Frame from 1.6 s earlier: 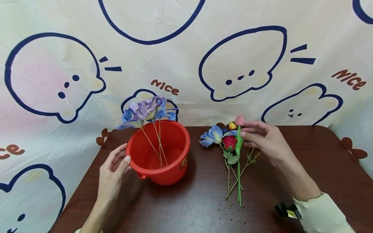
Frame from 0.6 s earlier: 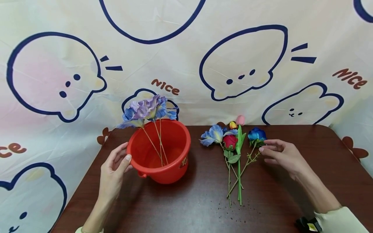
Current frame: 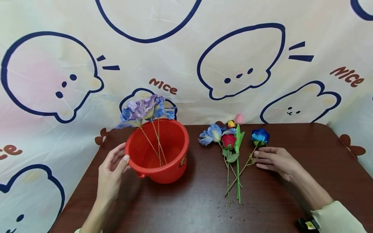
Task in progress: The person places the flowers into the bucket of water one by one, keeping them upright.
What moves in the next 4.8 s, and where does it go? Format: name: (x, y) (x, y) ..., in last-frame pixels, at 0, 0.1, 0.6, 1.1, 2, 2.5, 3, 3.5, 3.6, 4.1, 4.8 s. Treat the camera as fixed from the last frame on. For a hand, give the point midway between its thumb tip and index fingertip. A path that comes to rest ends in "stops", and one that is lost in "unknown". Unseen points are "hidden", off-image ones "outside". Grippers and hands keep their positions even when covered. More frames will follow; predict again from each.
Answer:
blue rose: (259, 142) (259, 142) (258, 140) (262, 121) (231, 91) (215, 75) (205, 69) (195, 68) (193, 69) (179, 85) (170, 100)
right hand: (254, 150) (253, 150) (250, 148) (254, 134) (225, 105) (209, 91) (198, 86) (190, 83) (188, 84) (176, 98) (169, 112)

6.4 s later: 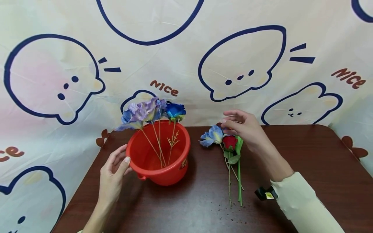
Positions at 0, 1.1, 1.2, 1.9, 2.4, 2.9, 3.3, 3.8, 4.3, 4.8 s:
yellow-orange tulip: (239, 146) (239, 146) (239, 146) (239, 146) (241, 144) (247, 140) (244, 132) (235, 121) (219, 107) (195, 91)
right hand: (219, 117) (240, 140) (239, 142) (234, 152) (238, 150) (244, 143) (241, 135) (232, 125) (217, 111) (194, 97)

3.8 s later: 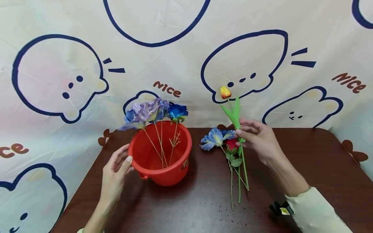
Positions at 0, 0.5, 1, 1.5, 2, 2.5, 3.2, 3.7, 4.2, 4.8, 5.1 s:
yellow-orange tulip: (237, 123) (221, 108) (198, 92) (182, 86) (167, 88) (158, 100) (169, 106) (172, 117) (180, 129) stops
right hand: (234, 126) (219, 113) (196, 98) (180, 92) (165, 92) (156, 105) (165, 110) (168, 118) (185, 116) (210, 123) (217, 128)

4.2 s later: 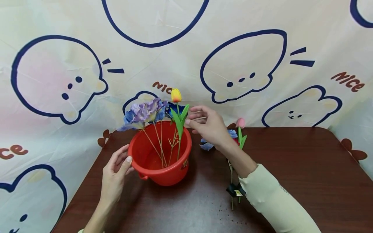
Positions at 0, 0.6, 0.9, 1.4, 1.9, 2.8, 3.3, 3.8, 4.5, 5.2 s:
red rose: (232, 150) (232, 150) (232, 150) (232, 150) (232, 150) (232, 150) (235, 148) (235, 147) (233, 142) (238, 133)
right hand: (184, 116) (209, 122) (217, 127) (226, 135) (231, 148) (228, 165) (229, 163) (231, 158) (227, 156) (231, 150)

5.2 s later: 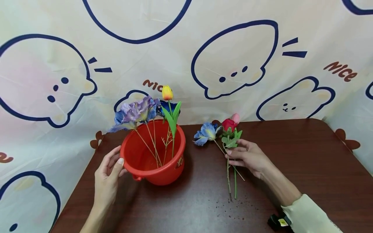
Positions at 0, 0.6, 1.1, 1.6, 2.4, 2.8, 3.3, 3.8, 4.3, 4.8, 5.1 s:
red rose: (229, 131) (231, 129) (231, 126) (232, 123) (225, 102) (207, 94) (185, 81) (169, 79) (158, 89) (151, 99) (149, 105)
right hand: (226, 146) (228, 141) (228, 140) (230, 138) (221, 121) (205, 116) (183, 105) (168, 103) (157, 110) (152, 120) (151, 125)

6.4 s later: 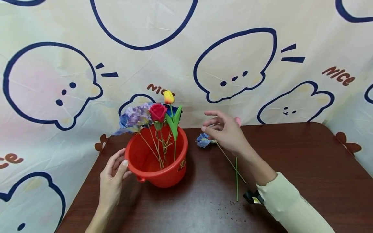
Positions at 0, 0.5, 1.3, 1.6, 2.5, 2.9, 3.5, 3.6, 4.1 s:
light blue iris: (206, 140) (206, 140) (206, 140) (211, 135) (212, 126) (212, 108) (199, 90) (195, 87) (180, 80)
right hand: (199, 120) (212, 130) (216, 140) (216, 144) (217, 141) (216, 126) (203, 112) (199, 110) (182, 104)

